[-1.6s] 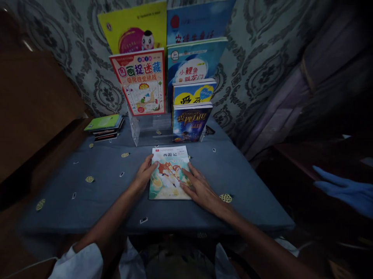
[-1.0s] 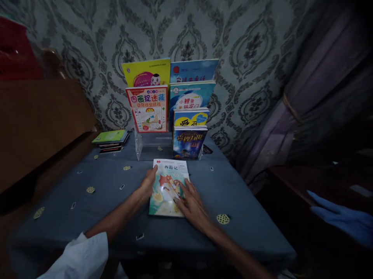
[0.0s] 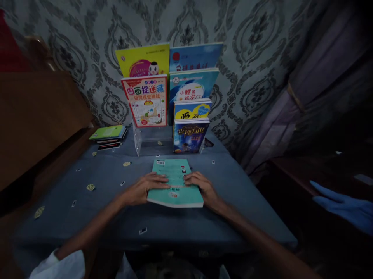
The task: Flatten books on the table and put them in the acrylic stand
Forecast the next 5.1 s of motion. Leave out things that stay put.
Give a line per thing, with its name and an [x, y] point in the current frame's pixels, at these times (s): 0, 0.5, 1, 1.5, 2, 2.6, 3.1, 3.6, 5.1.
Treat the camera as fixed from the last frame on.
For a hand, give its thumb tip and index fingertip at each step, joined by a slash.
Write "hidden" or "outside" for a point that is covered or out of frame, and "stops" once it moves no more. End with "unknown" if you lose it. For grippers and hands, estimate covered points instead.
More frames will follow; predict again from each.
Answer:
left hand: [163, 199]/[171, 188] [162, 209]/[171, 199] [162, 211]/[172, 195] [148, 195]/[158, 184] [169, 171]/[171, 163] [184, 178]/[191, 171] [187, 207]/[196, 197] [183, 210]/[192, 199] [160, 236]/[165, 198]
right hand: [185, 185]/[183, 185] [156, 189]/[147, 180] [162, 170]/[164, 160] [179, 172]/[179, 163] [187, 168]/[184, 157] [189, 165]/[186, 155] [186, 167]/[182, 159] [181, 171]/[179, 163] [184, 214]/[176, 194]

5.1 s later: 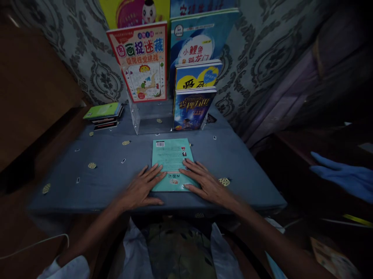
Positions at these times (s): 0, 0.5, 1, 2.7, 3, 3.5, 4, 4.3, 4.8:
teal and white illustrated book (西游记): [173, 164] [175, 170] [177, 176] [169, 133] [169, 132] [168, 132] [169, 131] [165, 130] [131, 21]
left hand: [163, 204]/[167, 172] [163, 212]/[168, 179] [161, 213]/[170, 188] [147, 131]/[153, 131] [149, 131]/[152, 129] [150, 132]/[152, 128] [151, 131]/[150, 128] [147, 129]/[146, 125] [104, 30]/[106, 29]
right hand: [185, 186]/[178, 169] [189, 207]/[180, 176] [199, 206]/[185, 192] [180, 141]/[180, 135] [180, 140]/[179, 135] [179, 139]/[178, 135] [183, 139]/[181, 136] [180, 136]/[177, 133] [159, 40]/[158, 36]

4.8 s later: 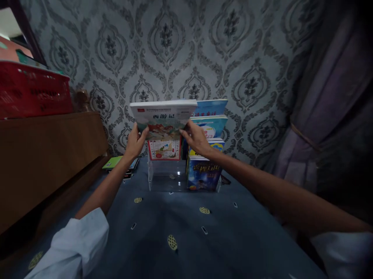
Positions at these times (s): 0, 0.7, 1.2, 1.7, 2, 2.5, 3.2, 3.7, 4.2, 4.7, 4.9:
teal and white illustrated book (西游记): [164, 122] [164, 135] [166, 137] stops
left hand: [149, 127]/[147, 123] [153, 137]/[153, 137] [154, 135]/[144, 122] [147, 132]/[151, 120] [147, 133]/[151, 120] [149, 136]/[148, 128] [149, 136]/[151, 132] [149, 136]/[153, 133] [134, 168]/[130, 160] [132, 168]/[129, 162] [130, 169]/[129, 164]
right hand: [180, 131]/[179, 128] [181, 140]/[180, 138] [184, 126]/[183, 111] [184, 129]/[178, 123] [183, 128]/[178, 125] [183, 134]/[179, 121] [177, 143]/[179, 128] [177, 143]/[178, 131] [170, 181]/[164, 169] [167, 207]/[162, 207] [167, 209]/[162, 209]

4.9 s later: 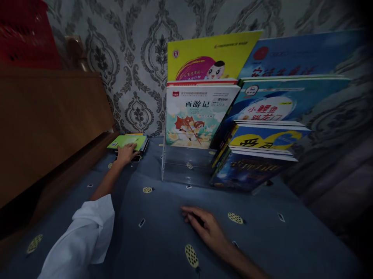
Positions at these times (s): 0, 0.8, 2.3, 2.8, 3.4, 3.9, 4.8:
small lime-green paperback: [128, 143] [122, 168] outside [204, 260] [204, 258] [203, 254] [205, 258]
left hand: [137, 151]/[137, 145] [124, 182]/[132, 176] outside outside [178, 267]/[190, 241] [182, 219]/[185, 203] [219, 236]/[223, 220]
right hand: [187, 214]/[178, 209] [187, 217]/[177, 214] [179, 227]/[171, 208] [209, 221]/[200, 202] [214, 225]/[205, 206] [218, 225]/[208, 206] [222, 220]/[211, 202]

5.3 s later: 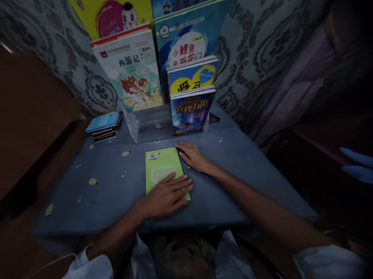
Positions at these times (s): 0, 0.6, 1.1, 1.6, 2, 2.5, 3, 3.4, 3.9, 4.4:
small lime-green paperback: [166, 174] [164, 167] [164, 159] [164, 161] [165, 160] [163, 160] [162, 160] [164, 165] [169, 195] [165, 189]
left hand: [187, 202]/[193, 186] [179, 190]/[193, 183] [181, 181]/[193, 174] [153, 153]/[156, 145] [149, 150]/[152, 144] [149, 151]/[152, 144] [149, 151]/[152, 145] [150, 156]/[154, 148] [153, 178]/[158, 167] [146, 177]/[157, 172]
right hand: [180, 153]/[173, 146] [178, 152]/[172, 145] [178, 155]/[172, 149] [178, 155]/[172, 149] [165, 154]/[161, 146] [154, 182]/[145, 171] [167, 183]/[159, 166] [171, 194]/[162, 173] [199, 222]/[171, 212] [183, 203]/[170, 191]

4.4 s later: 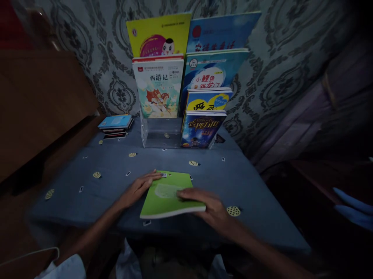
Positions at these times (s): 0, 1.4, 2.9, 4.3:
small lime-green paperback: [170, 193] [168, 170] [169, 168] [168, 167]
left hand: [153, 179]/[162, 176] [156, 166]/[159, 160] [174, 156]/[180, 151] [157, 155]/[161, 151]
right hand: [188, 209]/[176, 195] [180, 172]/[173, 166] [181, 164]/[174, 161] [178, 165]/[172, 159]

